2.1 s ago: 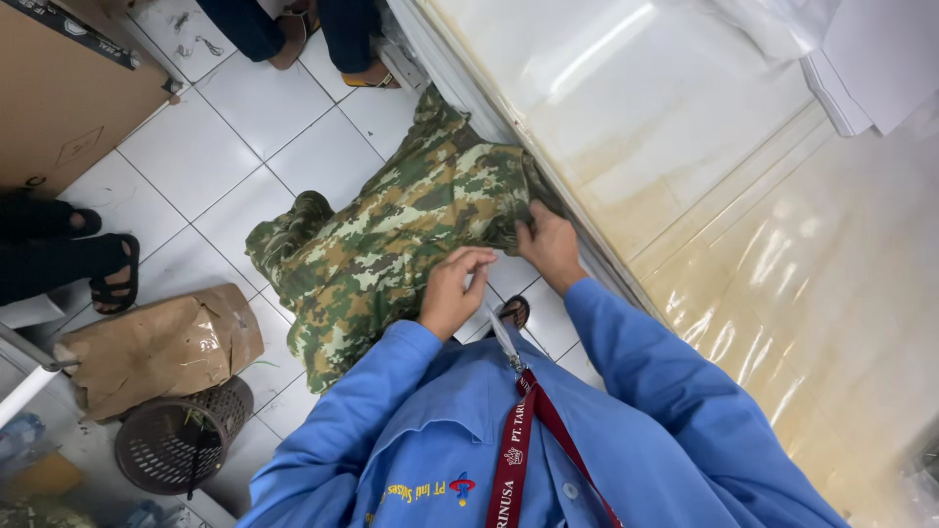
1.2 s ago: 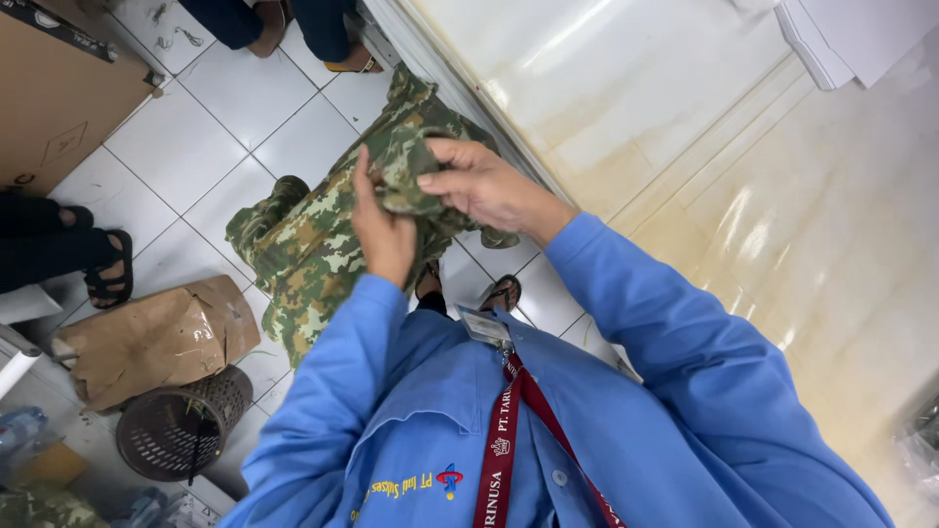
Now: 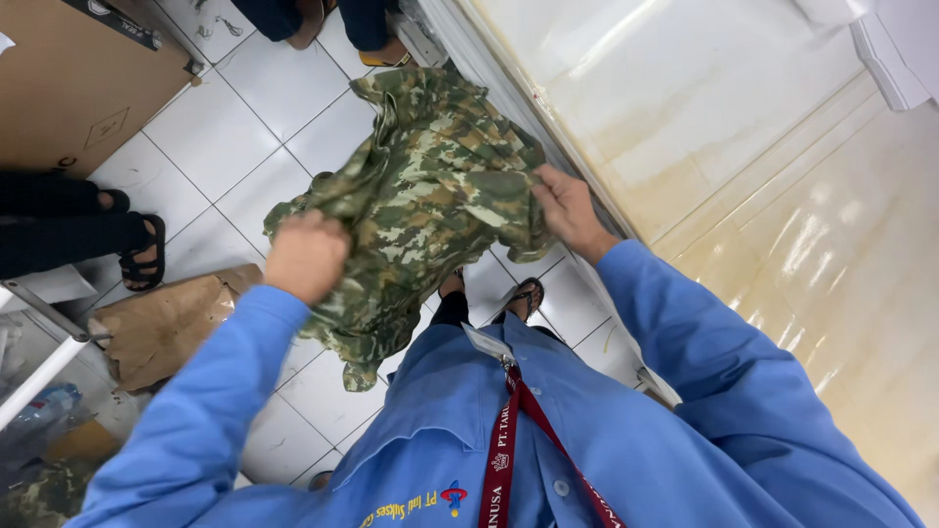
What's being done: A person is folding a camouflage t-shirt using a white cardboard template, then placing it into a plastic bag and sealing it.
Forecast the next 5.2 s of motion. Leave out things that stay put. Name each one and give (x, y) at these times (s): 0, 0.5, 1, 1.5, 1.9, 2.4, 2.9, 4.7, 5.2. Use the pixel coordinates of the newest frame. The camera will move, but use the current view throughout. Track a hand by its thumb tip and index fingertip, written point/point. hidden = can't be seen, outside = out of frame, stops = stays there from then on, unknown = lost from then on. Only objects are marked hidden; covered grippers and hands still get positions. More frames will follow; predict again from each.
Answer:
camouflage t-shirt: (425, 198) (469, 201) (838, 300) (856, 255) (851, 255) (802, 275) (824, 320) outside outside
left hand: (336, 256)/(337, 260) (480, 264)/(410, 171) (622, 229)/(682, 160) (655, 261)/(655, 248) (700, 345)/(663, 318) (674, 317)/(681, 308) (676, 293)/(692, 277) outside unknown
right hand: (534, 195)/(525, 195) (538, 142)/(525, 140) outside (917, 400)/(913, 390) (735, 237)/(720, 233) (832, 210)/(814, 221) (876, 250)/(874, 239) outside unknown

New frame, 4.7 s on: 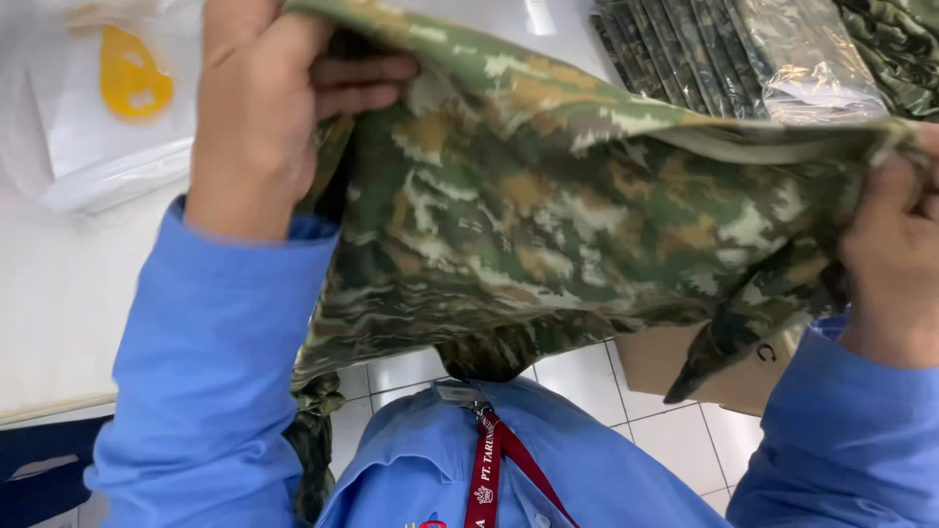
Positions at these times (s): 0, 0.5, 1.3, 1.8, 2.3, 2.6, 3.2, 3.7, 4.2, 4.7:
camouflage t-shirt: (572, 213) (484, 187) (432, 173) (434, 197) (431, 209) (425, 189) (431, 185) (419, 183) (432, 179) (432, 179)

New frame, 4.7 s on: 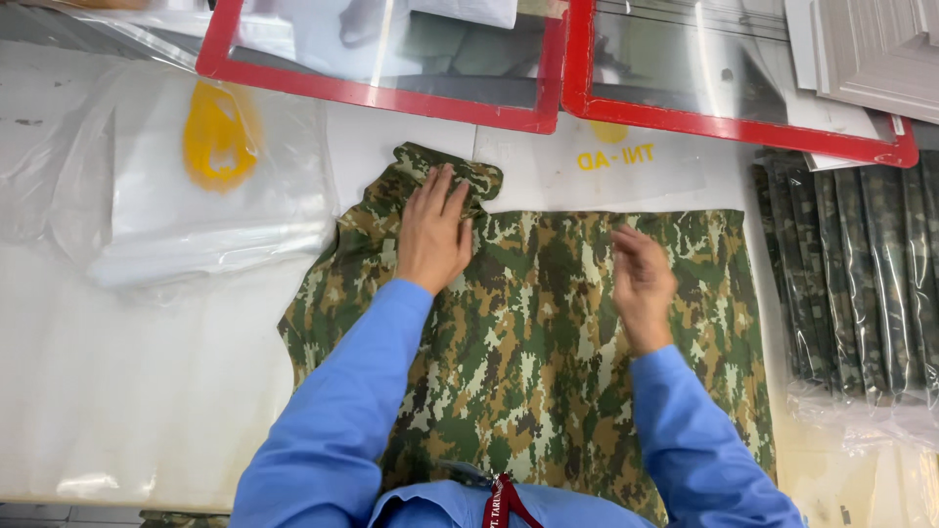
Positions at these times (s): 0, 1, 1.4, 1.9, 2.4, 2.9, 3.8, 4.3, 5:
camouflage t-shirt: (536, 352) (528, 335) (532, 343) (517, 356) (517, 356) (517, 356) (517, 356) (517, 356) (518, 332)
white cardboard template: hidden (384, 152) (381, 155) (378, 158) (550, 407) (526, 396) (421, 370) (398, 399) (397, 391)
left hand: (465, 225)/(464, 194) (477, 179)/(437, 139) (467, 166)/(436, 144) (442, 169)/(441, 166) (448, 479)/(460, 466) (356, 519)/(324, 477) outside (340, 434)/(337, 417) (373, 372)/(344, 350)
right hand: (624, 261)/(622, 243) (463, 245)/(454, 238) (464, 243)/(453, 234) (488, 173)/(484, 166) (729, 337)/(637, 319) (647, 416)/(650, 387) (515, 339)/(527, 327) (508, 342)/(519, 332) (425, 218)/(442, 180)

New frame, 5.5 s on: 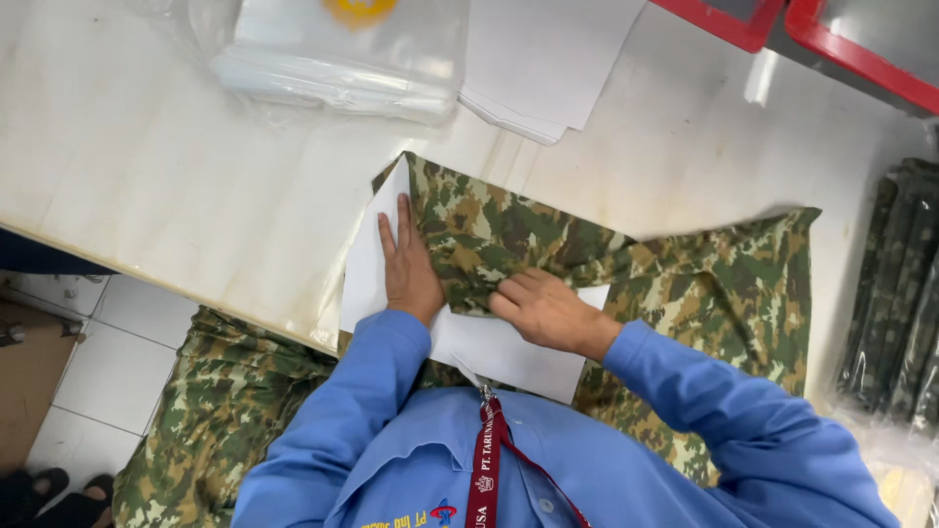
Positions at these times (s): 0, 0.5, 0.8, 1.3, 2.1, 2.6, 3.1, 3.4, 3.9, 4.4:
camouflage t-shirt: (616, 301) (611, 337) (608, 325) (608, 341) (592, 331) (604, 342) (595, 353) (579, 349) (551, 374) (597, 321)
left hand: (440, 267)/(425, 227) (444, 264)/(453, 269) (448, 260)/(455, 270) (430, 278)/(459, 267) (453, 262)/(458, 270) (415, 270)/(433, 261) (406, 310)/(397, 289) (358, 389)/(299, 363) (341, 443)/(329, 457) (458, 316)/(465, 288)
right hand: (500, 312)/(502, 309) (656, 254)/(642, 234) (814, 247)/(808, 230) (826, 389)/(816, 377) (769, 319)/(835, 316) (499, 345)/(486, 335) (658, 447)/(673, 447) outside outside (846, 421)/(848, 427)

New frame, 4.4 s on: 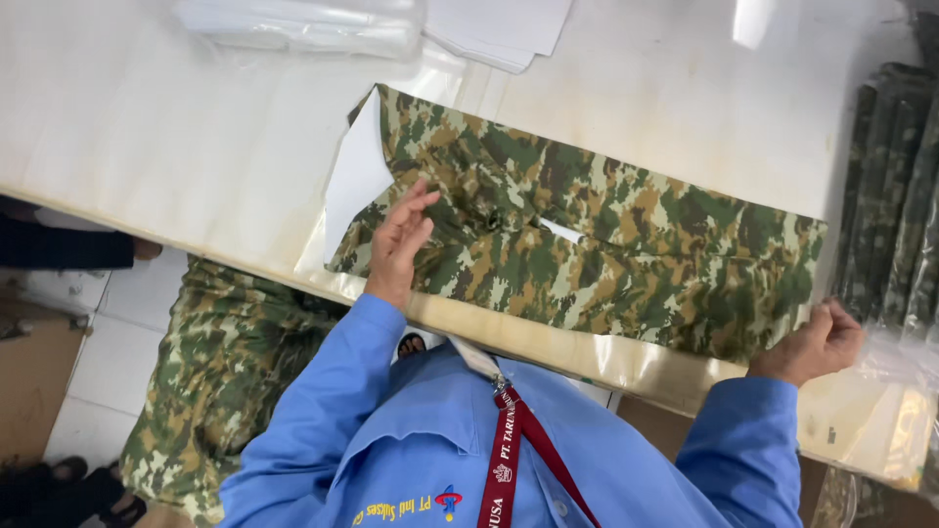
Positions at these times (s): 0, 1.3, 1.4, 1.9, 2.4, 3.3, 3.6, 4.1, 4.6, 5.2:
camouflage t-shirt: (572, 242) (525, 218) (528, 217) (543, 224) (554, 225) (552, 223) (554, 225) (553, 225) (565, 217) (528, 201)
small clear plastic clip: hidden hidden hidden (399, 192) (407, 185) (407, 188) (404, 188) (391, 176) (558, 57) hidden
left hand: (427, 230)/(434, 205) (396, 185)/(395, 164) (397, 184)/(396, 167) (371, 190)/(333, 158) (391, 193)/(356, 138) (390, 187)/(367, 145) (388, 195)/(368, 151) (393, 197)/(397, 190) (385, 195)/(358, 163) (382, 192)/(343, 151)
right hand: (824, 318)/(826, 322) (500, 156)/(500, 134) (501, 150)/(499, 136) (414, 193)/(412, 183) (412, 197)/(412, 187) (412, 200)/(415, 190) (411, 195)/(413, 189) (405, 181)/(408, 178) (544, 65)/(543, 57) (596, 39)/(601, 31)

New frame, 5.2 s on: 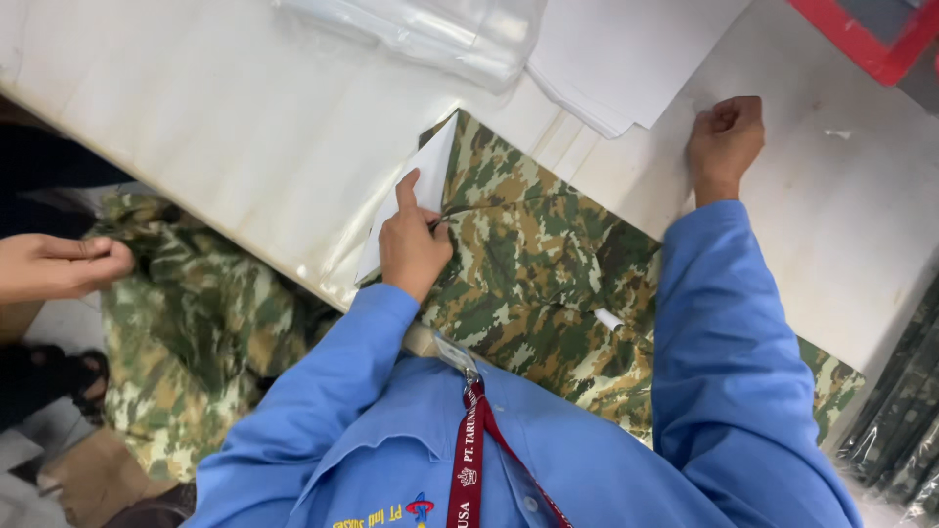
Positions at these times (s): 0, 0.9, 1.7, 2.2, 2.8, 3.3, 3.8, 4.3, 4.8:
camouflage t-shirt: (594, 301) (561, 317) (583, 317) (604, 341) (640, 363) (640, 363) (643, 362) (615, 334) (625, 345)
small clear plastic clip: hidden (439, 222) (435, 220) (435, 232) (461, 231) stops
left hand: (442, 236)/(414, 181) (436, 243)/(400, 175) (429, 244)/(391, 173) (433, 245)/(401, 173) (467, 246)/(466, 204) (510, 243)/(483, 186) (509, 248)/(501, 199) (604, 366)/(631, 343) (616, 355)/(627, 348)
right hand: (711, 124)/(721, 120) (443, 218)/(441, 219) (446, 216)/(441, 224) (455, 226)/(437, 236) (694, 382)/(712, 361) (782, 442)/(824, 439) (815, 459)/(817, 458) (789, 454)/(795, 454) (791, 432)/(810, 441)

